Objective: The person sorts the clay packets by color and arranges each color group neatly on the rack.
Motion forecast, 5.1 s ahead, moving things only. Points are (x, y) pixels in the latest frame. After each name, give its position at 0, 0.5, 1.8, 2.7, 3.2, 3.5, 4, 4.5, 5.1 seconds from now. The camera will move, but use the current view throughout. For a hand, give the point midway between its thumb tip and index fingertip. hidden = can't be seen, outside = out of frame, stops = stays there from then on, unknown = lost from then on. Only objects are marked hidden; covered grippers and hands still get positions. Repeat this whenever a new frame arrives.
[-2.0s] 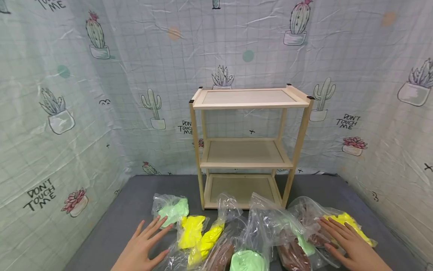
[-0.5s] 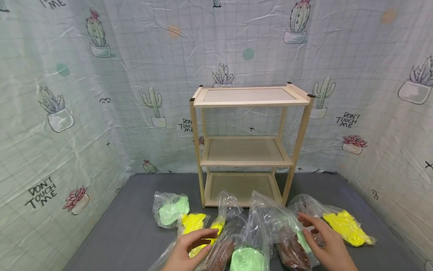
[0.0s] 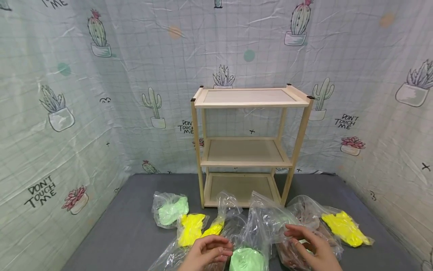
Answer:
left hand: (226, 245) (228, 248) (216, 230) (193, 139) (198, 139) stops
right hand: (286, 233) (269, 248) unknown

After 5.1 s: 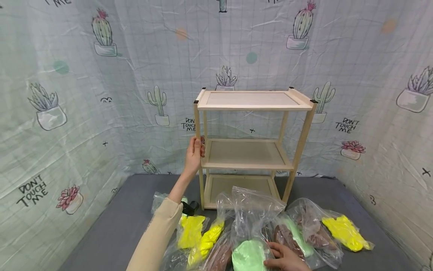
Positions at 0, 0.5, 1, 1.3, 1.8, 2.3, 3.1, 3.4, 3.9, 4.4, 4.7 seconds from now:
bag of round green clay: (250, 255) (254, 255) (255, 253) (257, 247) (259, 240) (268, 240) (269, 201) (264, 188) (251, 170) (243, 170) (253, 176)
left hand: (200, 140) (200, 139) (200, 139) (200, 139) (200, 139) (200, 139) (196, 122) stops
right hand: (264, 252) (267, 253) (271, 258) (277, 249) (282, 243) (294, 240) (293, 197) (286, 186) (269, 168) (262, 165) (273, 168)

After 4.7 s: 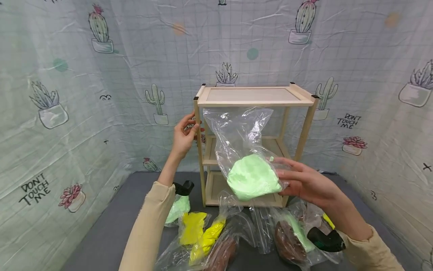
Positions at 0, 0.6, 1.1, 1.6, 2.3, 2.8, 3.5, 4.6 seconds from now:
bag of round green clay: (253, 175) (260, 141) (242, 106) (230, 91) (224, 90) (222, 94) stops
right hand: (274, 166) (285, 135) (263, 101) (248, 86) (244, 87) (244, 88) (249, 89) (282, 165)

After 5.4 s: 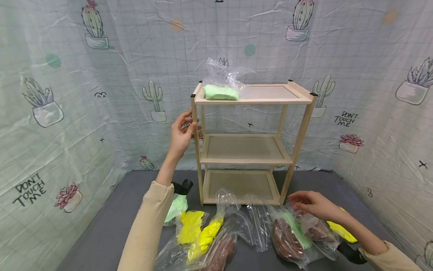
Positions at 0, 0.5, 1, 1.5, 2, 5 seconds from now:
bag of oblong green clay: (297, 230) (297, 230) (297, 230) (301, 236) (302, 237) (296, 173)
right hand: (290, 202) (284, 208) (280, 207) (279, 214) (294, 216) (323, 169)

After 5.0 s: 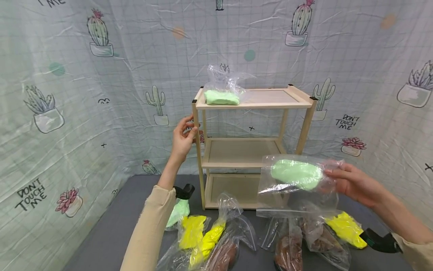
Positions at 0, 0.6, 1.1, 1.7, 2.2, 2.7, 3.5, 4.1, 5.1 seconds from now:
bag of oblong green clay: (296, 175) (298, 153) (305, 125) (296, 98) (288, 87) (274, 89) (269, 93) stops
right hand: (325, 172) (332, 155) (336, 127) (322, 99) (309, 80) (292, 80) (289, 87) (292, 91) (298, 97)

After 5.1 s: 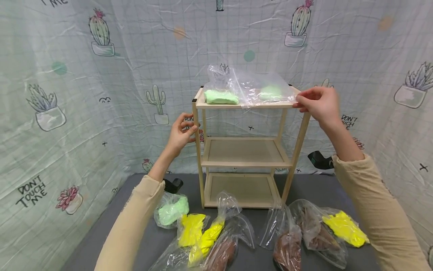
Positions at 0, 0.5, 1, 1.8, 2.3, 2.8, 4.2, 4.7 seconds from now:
right hand: (297, 97) (296, 102) (298, 114) (274, 177) (279, 216) (297, 242) (294, 257) (289, 256)

